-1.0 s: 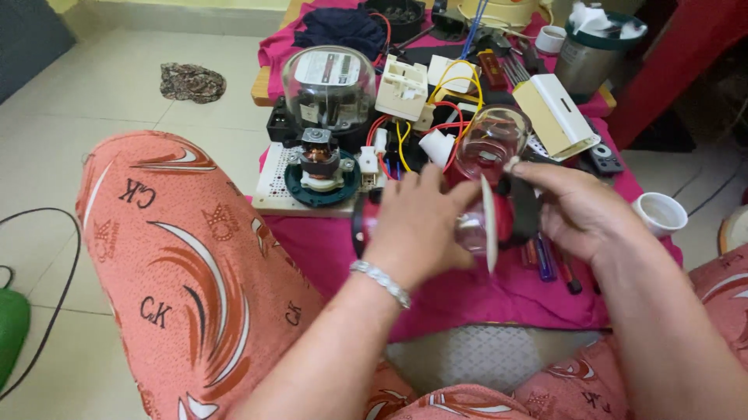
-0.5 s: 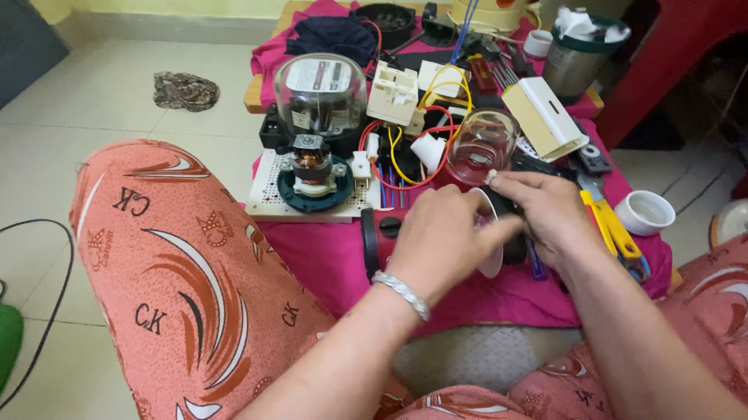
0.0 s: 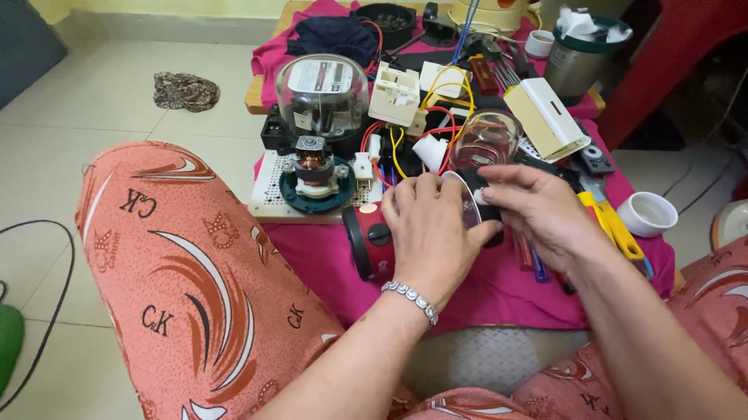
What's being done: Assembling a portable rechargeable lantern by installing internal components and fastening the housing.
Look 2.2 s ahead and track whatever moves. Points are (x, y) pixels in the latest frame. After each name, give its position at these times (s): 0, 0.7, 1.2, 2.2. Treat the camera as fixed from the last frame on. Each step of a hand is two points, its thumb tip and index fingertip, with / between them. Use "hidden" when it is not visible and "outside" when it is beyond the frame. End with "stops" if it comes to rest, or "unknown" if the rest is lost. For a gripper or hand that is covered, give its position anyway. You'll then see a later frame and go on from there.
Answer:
small white plastic piece: (480, 196) (476, 209) (477, 211) (480, 215)
left hand: (493, 227)/(460, 199) (486, 234)/(454, 170) (488, 236)/(453, 174) (486, 235)/(453, 178)
right hand: (481, 196)/(482, 168) (479, 201)/(492, 190) (480, 203)/(471, 191) (483, 224)/(482, 212)

